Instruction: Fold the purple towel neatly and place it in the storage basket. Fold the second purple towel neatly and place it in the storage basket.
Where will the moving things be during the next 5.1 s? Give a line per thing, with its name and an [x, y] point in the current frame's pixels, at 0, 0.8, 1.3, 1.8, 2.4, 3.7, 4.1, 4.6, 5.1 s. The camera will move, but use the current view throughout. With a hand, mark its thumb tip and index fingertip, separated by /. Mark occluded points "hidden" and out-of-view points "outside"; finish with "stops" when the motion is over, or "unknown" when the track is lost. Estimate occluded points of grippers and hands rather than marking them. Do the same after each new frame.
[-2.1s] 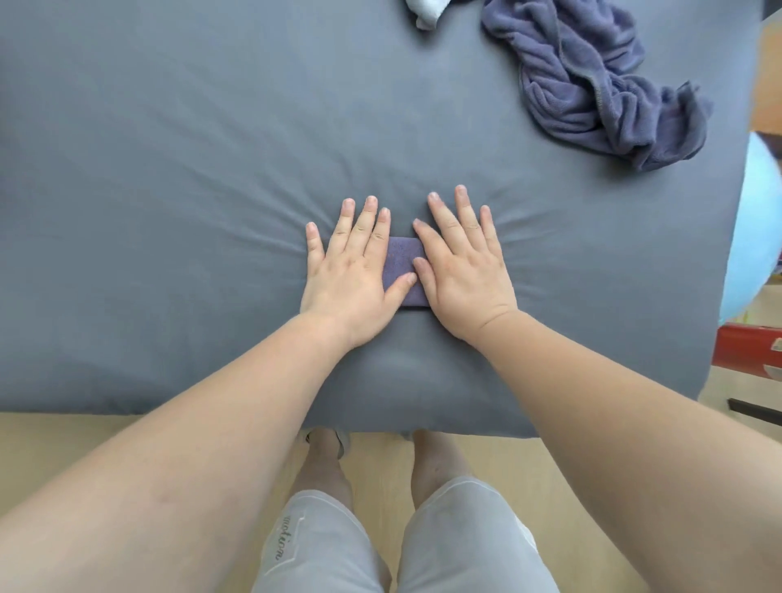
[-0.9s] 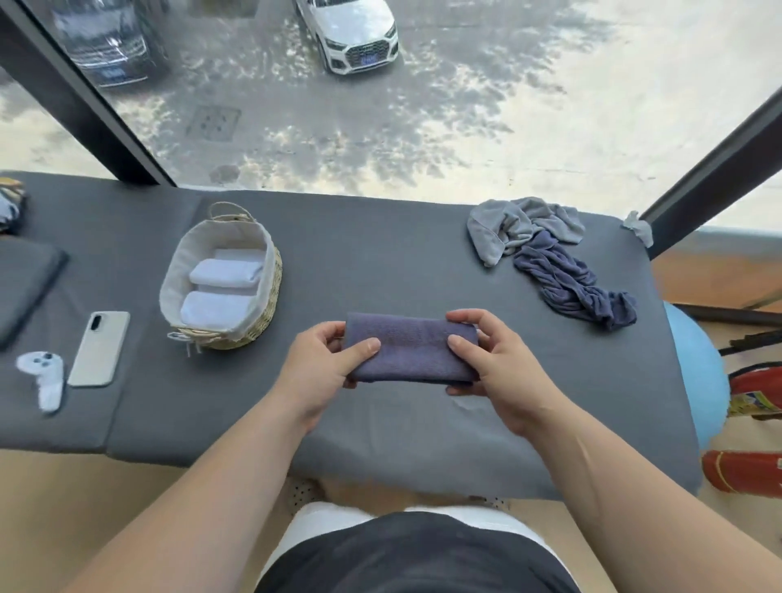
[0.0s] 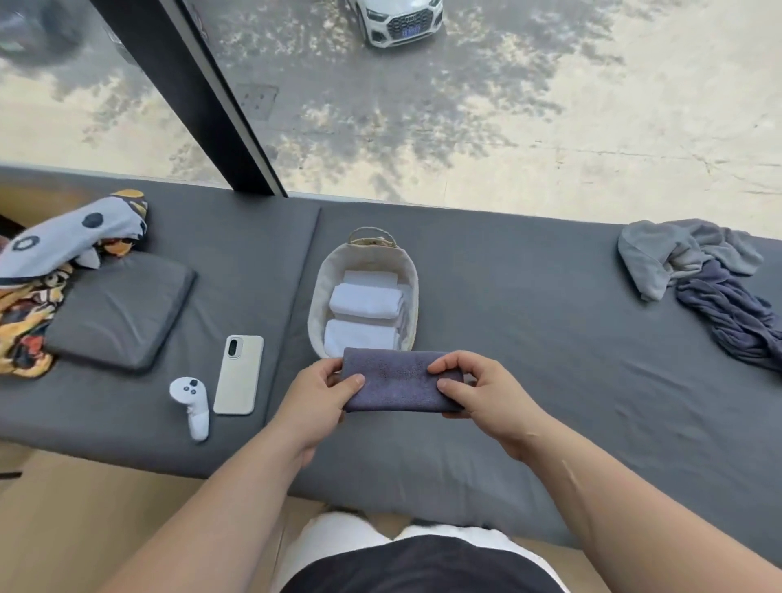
purple towel: [401, 380] [368, 265] [369, 270] [370, 275] stops
left hand: [358, 375]/[364, 363] [339, 267]/[336, 266] [351, 292]/[353, 284] [344, 328]/[357, 300] [363, 298]/[366, 267] [351, 303]/[354, 273] [343, 352]/[345, 334] [466, 400]/[452, 364] [718, 416]/[691, 377]
right hand: [442, 382]/[433, 376] [388, 273]/[386, 262] [391, 280]/[386, 266] [378, 294]/[390, 270] [362, 305]/[378, 282] [366, 302]/[379, 274] [415, 341]/[422, 321] [563, 435]/[574, 392] outside

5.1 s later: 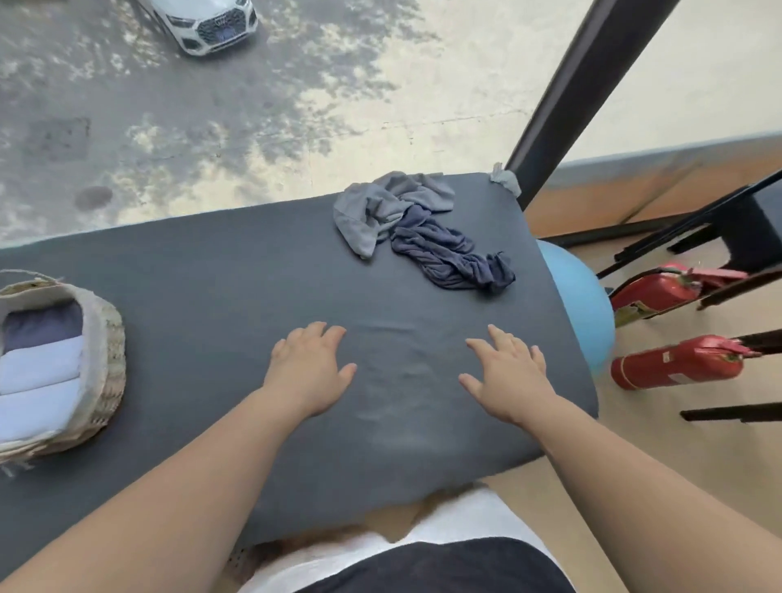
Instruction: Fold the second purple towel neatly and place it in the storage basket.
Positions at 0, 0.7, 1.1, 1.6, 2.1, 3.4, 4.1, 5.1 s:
purple towel: [450, 254] [450, 254] [454, 264] [465, 317] [439, 506] [526, 524] [464, 415] [448, 357]
left hand: [354, 362]/[341, 330] [463, 281]/[465, 256] [457, 278]/[456, 277] [434, 318]/[436, 323] [451, 438]/[463, 457] [447, 512]/[437, 540] [399, 351]/[391, 354] [371, 396]/[369, 392]
right hand: [461, 372]/[469, 339] [497, 287]/[500, 279] [528, 283]/[518, 284] [563, 318]/[546, 302] [462, 449]/[448, 451] [615, 444]/[626, 467] [525, 324]/[531, 331] [455, 357]/[458, 323]

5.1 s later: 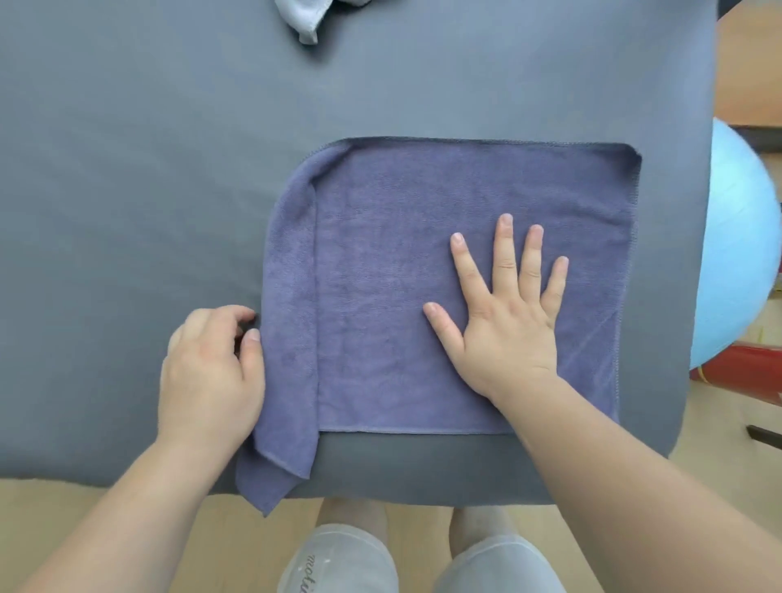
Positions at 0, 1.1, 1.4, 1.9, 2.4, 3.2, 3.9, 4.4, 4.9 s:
purple towel: [428, 293] [360, 278] [372, 280] [358, 284] [307, 284] [270, 282] [367, 275] [450, 276] [475, 282]
left hand: [248, 334]/[251, 323] [83, 202]/[44, 177] [105, 290]/[93, 296] [81, 314]/[61, 319] [87, 385]/[65, 354] [77, 400]/[50, 407] [340, 415]/[326, 418] [553, 421]/[556, 422] [631, 402]/[608, 400]
right hand: [431, 303]/[462, 239] [333, 305]/[355, 246] [332, 305]/[355, 244] [332, 309]/[354, 245] [91, 292]/[120, 234] [62, 171]/[83, 149] [360, 141]/[339, 112] [566, 168]/[562, 106] [624, 204]/[630, 162]

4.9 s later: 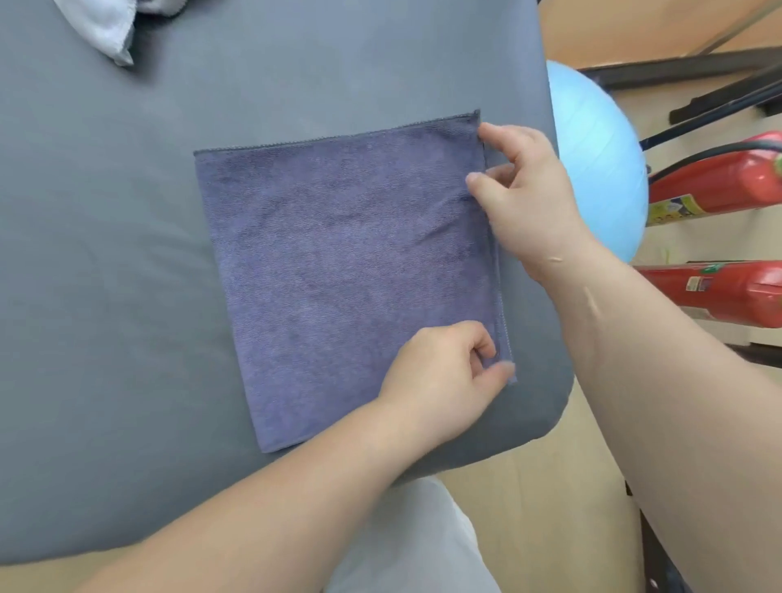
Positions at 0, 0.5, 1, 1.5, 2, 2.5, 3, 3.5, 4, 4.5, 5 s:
purple towel: [360, 275] [367, 272] [364, 278] [208, 297] [118, 313] [135, 306] [124, 313] [154, 301] [170, 289] stops
left hand: [506, 361]/[487, 363] [266, 333]/[224, 320] [269, 388]/[237, 411] [93, 424]/[68, 446] [144, 437]/[104, 446] [282, 429]/[259, 429] [252, 430]/[243, 439] [294, 405]/[281, 408] [132, 282]/[62, 216] [109, 245]/[17, 163] [15, 175]/outside
right hand: [472, 177]/[472, 135] [313, 290]/[317, 227] [196, 300]/[210, 253] outside/[18, 243] [210, 314]/[210, 294] [267, 308]/[258, 286] [215, 205]/[205, 184] [245, 266]/[254, 200] [145, 284]/[167, 203] [148, 228]/[166, 136] [188, 157]/[171, 93]

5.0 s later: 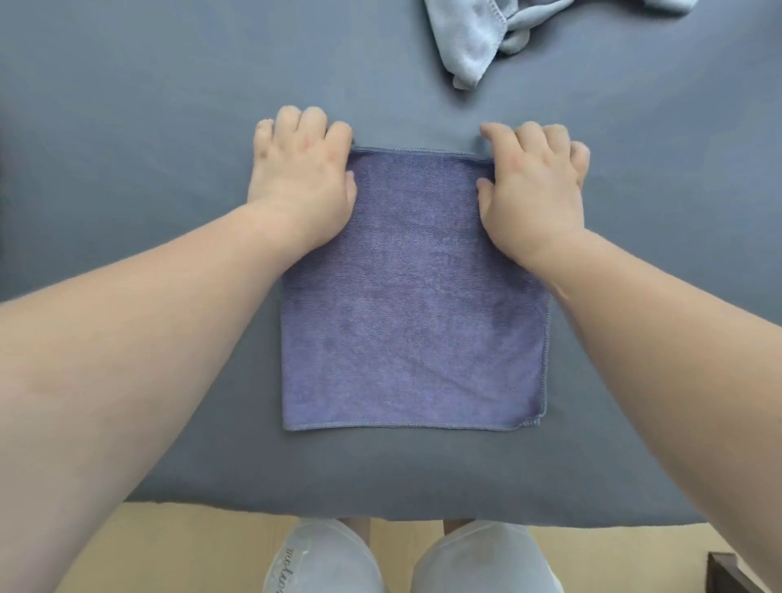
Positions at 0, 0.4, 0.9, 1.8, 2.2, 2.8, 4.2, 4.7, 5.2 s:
purple towel: [415, 287] [417, 236] [414, 291] [412, 328] [407, 337] [407, 337] [397, 342] [426, 356] [511, 354]
left hand: [346, 167]/[332, 138] [322, 87]/[337, 68] [286, 300]/[301, 296] [286, 374]/[295, 383] [320, 346]/[312, 350] [383, 337]/[346, 257] [311, 302]/[281, 272] [346, 332]/[346, 289] [520, 336]/[523, 291]
right hand: [488, 178]/[495, 121] [512, 105]/[515, 94] [526, 315]/[509, 314] [533, 381]/[512, 394] [481, 382]/[494, 388] [417, 336]/[459, 268] [357, 333]/[409, 272] [380, 330]/[410, 270] [572, 331]/[551, 304]

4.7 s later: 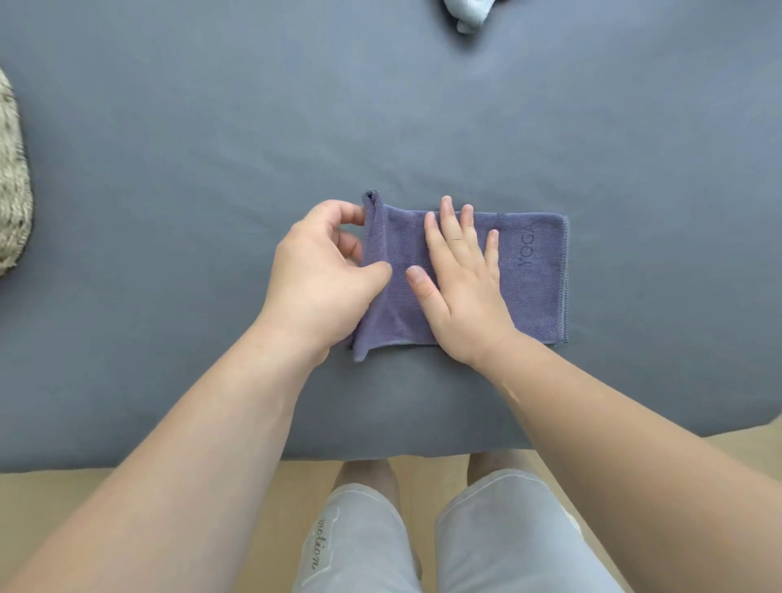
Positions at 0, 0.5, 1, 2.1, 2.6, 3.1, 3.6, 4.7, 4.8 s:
purple towel: [458, 276] [536, 272] [541, 272] [521, 289] [514, 305] [522, 248] [519, 260] [505, 254] [501, 255]
left hand: [380, 263]/[377, 221] [542, 260]/[541, 217] [519, 260]/[506, 215] [501, 298]/[431, 231] [497, 308]/[480, 207] [495, 213]/[500, 200] [481, 293]/[469, 240] [497, 237]/[471, 183] [489, 243]/[466, 190]
right hand: [409, 265]/[430, 213] [591, 248]/[569, 229] [543, 267]/[567, 254] [548, 300]/[553, 263] [517, 316]/[553, 245] [554, 233]/[565, 208] [564, 268]/[553, 234] [496, 266]/[506, 210] [495, 268]/[505, 210]

